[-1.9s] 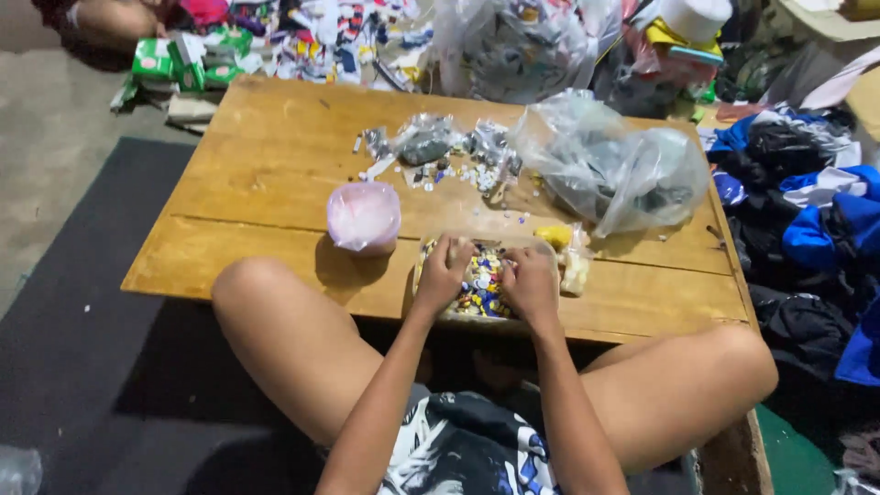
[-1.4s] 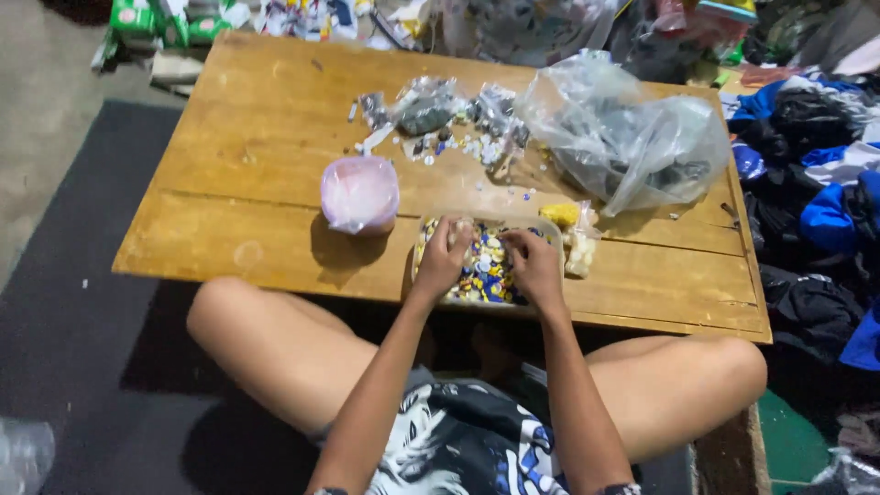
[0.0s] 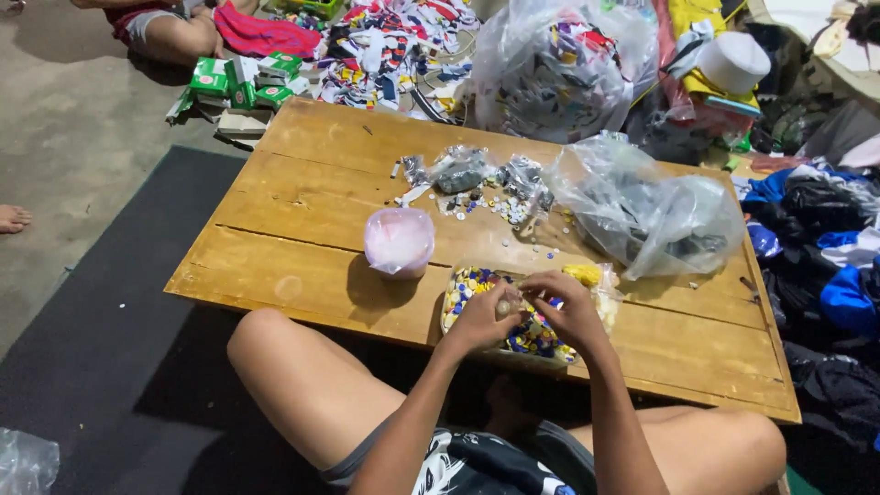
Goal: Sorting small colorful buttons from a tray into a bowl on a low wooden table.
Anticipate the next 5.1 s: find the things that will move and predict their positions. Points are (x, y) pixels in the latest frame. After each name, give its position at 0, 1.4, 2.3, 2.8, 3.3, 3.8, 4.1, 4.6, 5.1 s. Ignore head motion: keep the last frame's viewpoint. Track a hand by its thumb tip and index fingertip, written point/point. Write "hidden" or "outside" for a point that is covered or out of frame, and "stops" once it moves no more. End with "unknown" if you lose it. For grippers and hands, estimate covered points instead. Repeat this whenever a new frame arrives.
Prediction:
left hand: (524, 322)/(516, 300) (523, 319)/(523, 289) (522, 322)/(527, 300) (517, 320)/(525, 306) (513, 324)/(520, 306) (516, 326)/(523, 309) (515, 316)/(521, 298) (507, 322)/(519, 308) (519, 300)/(512, 288)
right hand: (527, 296)/(520, 286) (527, 302)/(520, 290) (522, 305)/(517, 291) (512, 309)/(513, 301) (519, 305)/(519, 299) (515, 307)/(512, 297) (518, 303)/(522, 293) (512, 310)/(506, 298) (526, 306)/(535, 286)

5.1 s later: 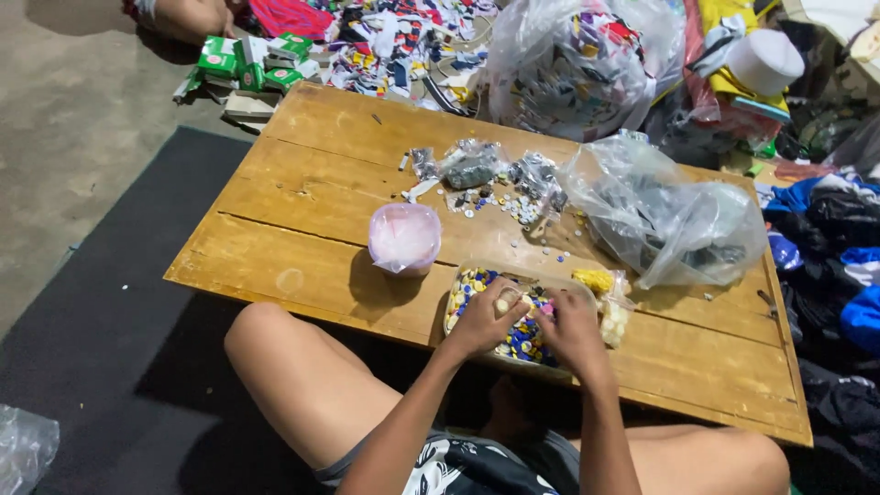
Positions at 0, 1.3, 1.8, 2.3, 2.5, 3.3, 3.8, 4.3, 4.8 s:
small clear bag of cream buttons: (506, 301) (494, 282) (496, 287) stops
left hand: (529, 308)/(521, 294) (511, 281)/(508, 276) (513, 290)/(509, 282) (513, 298)/(508, 287) (512, 295)/(503, 287) (509, 299)/(508, 286) (508, 301)/(506, 289) (514, 301)/(511, 288) (508, 295)/(506, 290)
right hand: (535, 313)/(545, 292) (531, 290)/(536, 284) (535, 287)/(534, 293) (536, 309)/(526, 297) (537, 311)/(526, 299) (579, 277)/(547, 274) (536, 279)/(527, 262) (535, 286)/(521, 258) (527, 304)/(518, 290)

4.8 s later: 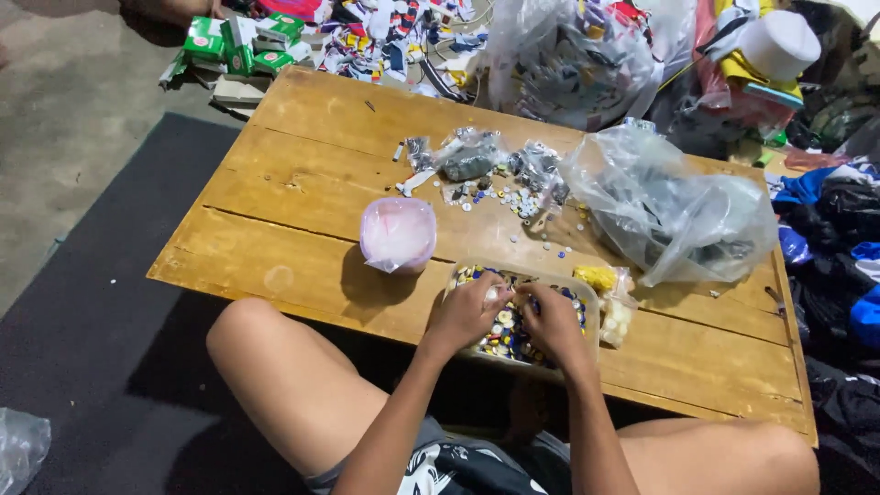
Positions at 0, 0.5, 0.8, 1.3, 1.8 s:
right hand: (524, 304)/(515, 289) (539, 293)/(538, 282) (538, 296)/(538, 282) (563, 285)/(552, 271) (548, 290)/(556, 265)

